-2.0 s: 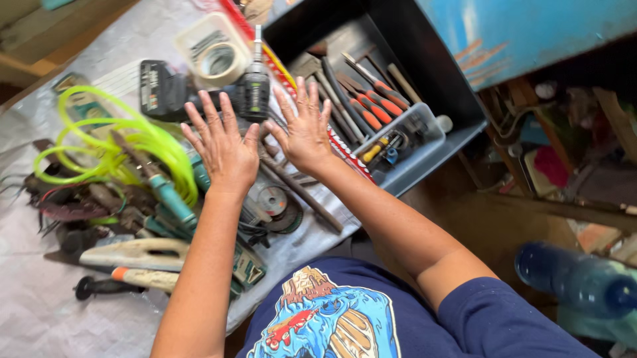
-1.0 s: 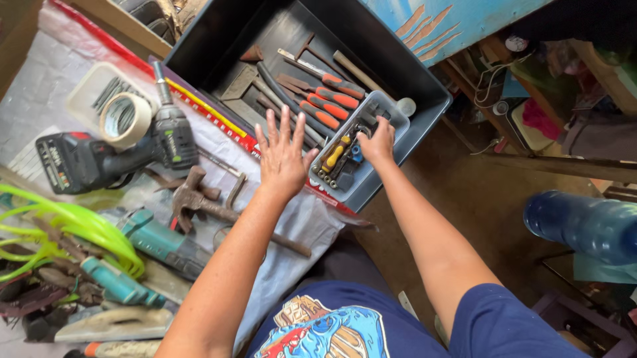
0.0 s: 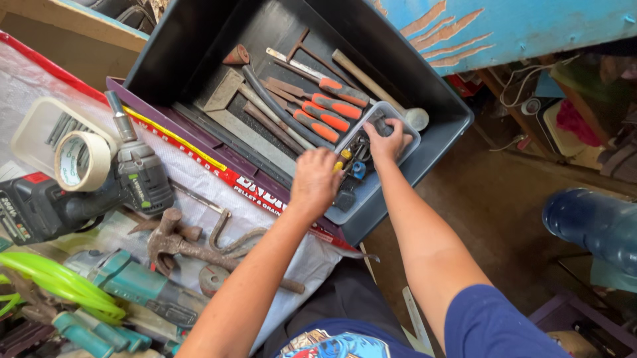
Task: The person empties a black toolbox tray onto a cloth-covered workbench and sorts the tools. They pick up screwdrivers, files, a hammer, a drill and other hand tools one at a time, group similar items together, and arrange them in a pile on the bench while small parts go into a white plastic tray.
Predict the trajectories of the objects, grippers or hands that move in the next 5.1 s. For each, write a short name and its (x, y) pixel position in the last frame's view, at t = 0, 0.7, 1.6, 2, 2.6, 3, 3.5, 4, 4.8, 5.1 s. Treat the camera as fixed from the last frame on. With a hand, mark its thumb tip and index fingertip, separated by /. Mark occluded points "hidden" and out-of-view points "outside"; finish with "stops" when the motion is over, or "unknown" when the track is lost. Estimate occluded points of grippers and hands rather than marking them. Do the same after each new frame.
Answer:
round black grinder guard: hidden (376, 152) (345, 166) (280, 195) (104, 282) outside outside outside outside outside
small dark grey cylindrical part: (382, 126) (395, 137) (361, 132) (289, 148) (120, 211) (18, 296) outside outside outside outside
left hand: (342, 174)/(336, 158) (385, 172)/(383, 153) (349, 197)/(330, 155) (262, 224)/(262, 198) (114, 327)/(38, 333) outside outside outside outside outside
right hand: (365, 126)/(387, 123) (392, 124)/(398, 125) (371, 137)/(371, 133) (298, 164)/(297, 154) (112, 262)/(115, 231) outside outside outside outside outside

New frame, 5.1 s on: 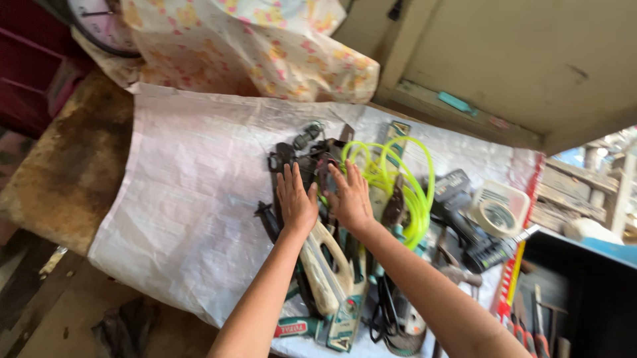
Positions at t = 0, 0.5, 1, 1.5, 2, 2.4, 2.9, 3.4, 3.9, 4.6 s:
left hand: (315, 185)/(295, 163) (379, 233)/(357, 203) (417, 259)/(402, 220) (447, 277)/(431, 234) (477, 297)/(464, 250) (523, 347)/(536, 297) outside/(571, 329) outside/(589, 344) outside/(568, 351) outside/(572, 349)
right hand: (327, 194)/(331, 164) (385, 235)/(401, 207) (417, 252)/(444, 226) (441, 260)/(473, 239) (473, 278)/(510, 265) (518, 323)/(561, 326) outside outside outside (508, 353)/outside

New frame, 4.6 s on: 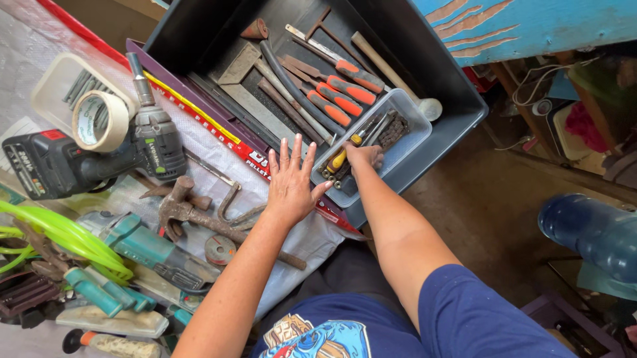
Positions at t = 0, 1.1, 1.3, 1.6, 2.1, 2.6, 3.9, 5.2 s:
yellow-handled screwdriver bunched with small tools: (340, 157) (344, 163) (347, 162) (354, 166) (298, 194) (177, 230) (157, 225) (150, 239)
left hand: (330, 186)/(312, 143) (329, 190)/(312, 148) (327, 191)/(313, 148) (324, 189)/(308, 149) (248, 180)/(234, 160) (115, 225)/(109, 212) (124, 219)/(129, 206) (344, 206)/(334, 166)
right hand: (342, 144)/(378, 149) (347, 145)/(369, 149) (356, 141)/(365, 148) (364, 142)/(366, 147) (284, 164)/(288, 167) (147, 219)/(167, 204) (172, 164)/(164, 151) (368, 163)/(385, 154)

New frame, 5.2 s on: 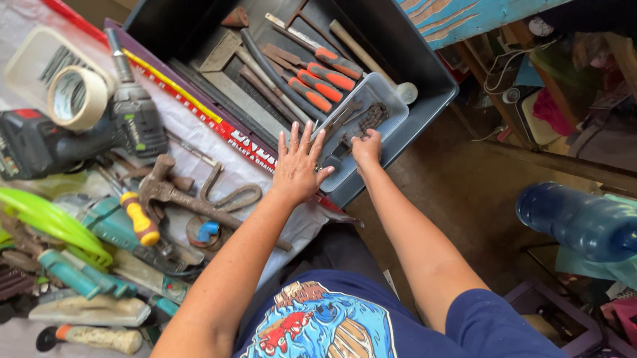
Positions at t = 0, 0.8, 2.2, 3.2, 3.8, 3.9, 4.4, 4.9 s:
steel wrench bunched with slim tools: (338, 122) (345, 124) (349, 124) (134, 171) (130, 175) (127, 177) (141, 189) (141, 189)
left hand: (333, 170)/(322, 129) (330, 162)/(318, 132) (293, 159)/(279, 132) (121, 215)/(106, 201) (121, 209)/(105, 196) (124, 206)/(113, 194) (158, 204)/(124, 188) (252, 185)/(224, 153)
right hand: (352, 138)/(368, 129) (336, 125)/(337, 125) (339, 137)/(337, 136) (139, 190)/(145, 172) (141, 199)/(140, 180) (135, 201)/(134, 184) (171, 196)/(172, 163) (250, 166)/(266, 136)

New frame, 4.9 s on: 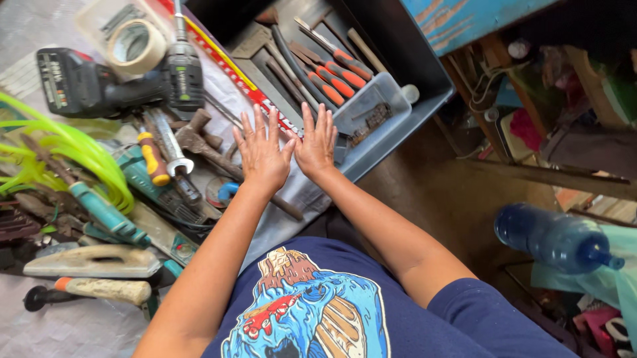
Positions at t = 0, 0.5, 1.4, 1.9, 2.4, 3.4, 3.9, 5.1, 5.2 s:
translucent rectangular plastic tray: (366, 119) (366, 119) (366, 119) (366, 119) (376, 135) (378, 124) (380, 118) (341, 101) (331, 107)
rusty chain: (376, 116) (376, 116) (376, 116) (376, 116) (376, 116) (398, 116) (399, 115) (372, 96) (364, 98)
left hand: (294, 143)/(272, 110) (345, 138)/(337, 103) (363, 140)/(363, 110) (359, 136)/(357, 110) (343, 142)/(337, 129) (340, 133)/(340, 128) (339, 120)/(342, 116) (277, 100)/(272, 100) (268, 113)/(262, 113)
right hand: (289, 133)/(307, 104) (362, 118)/(389, 101) (387, 112)/(408, 89) (391, 109)/(402, 91) (404, 104)/(415, 87) (420, 82)/(423, 83) (424, 79)/(424, 83) (400, 41)/(402, 50) (387, 40)/(390, 50)

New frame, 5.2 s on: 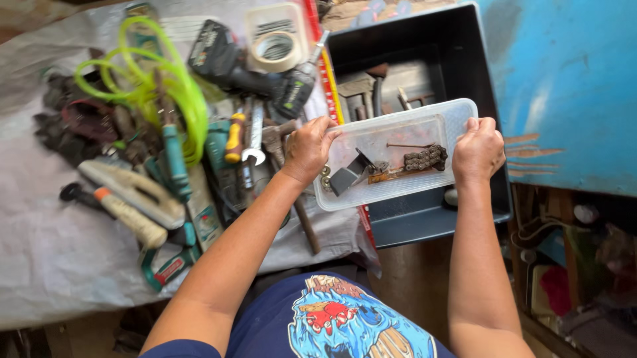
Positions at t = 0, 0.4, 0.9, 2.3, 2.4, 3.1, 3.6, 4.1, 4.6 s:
translucent rectangular plastic tray: (395, 153) (325, 167) (258, 190) outside outside outside stops
rusty chain: (425, 158) (362, 156) (294, 147) (2, 215) (17, 215) (33, 212) (42, 211) (26, 165) (16, 171)
left hand: (339, 132)/(332, 129) (273, 166)/(266, 163) (237, 199)/(228, 210) (41, 285)/(53, 308) (51, 281)/(63, 301) (62, 224)/(40, 226) (60, 207)/(57, 220) (41, 159)/(46, 173) (52, 170)/(42, 170)
right hand: (474, 119)/(471, 128) (396, 97)/(401, 106) (297, 82)/(307, 83) (107, 250)/(82, 228) (114, 249)/(90, 227) (101, 234)/(86, 209) (120, 223)/(112, 198) (122, 218)/(116, 194) (107, 207)/(98, 180)

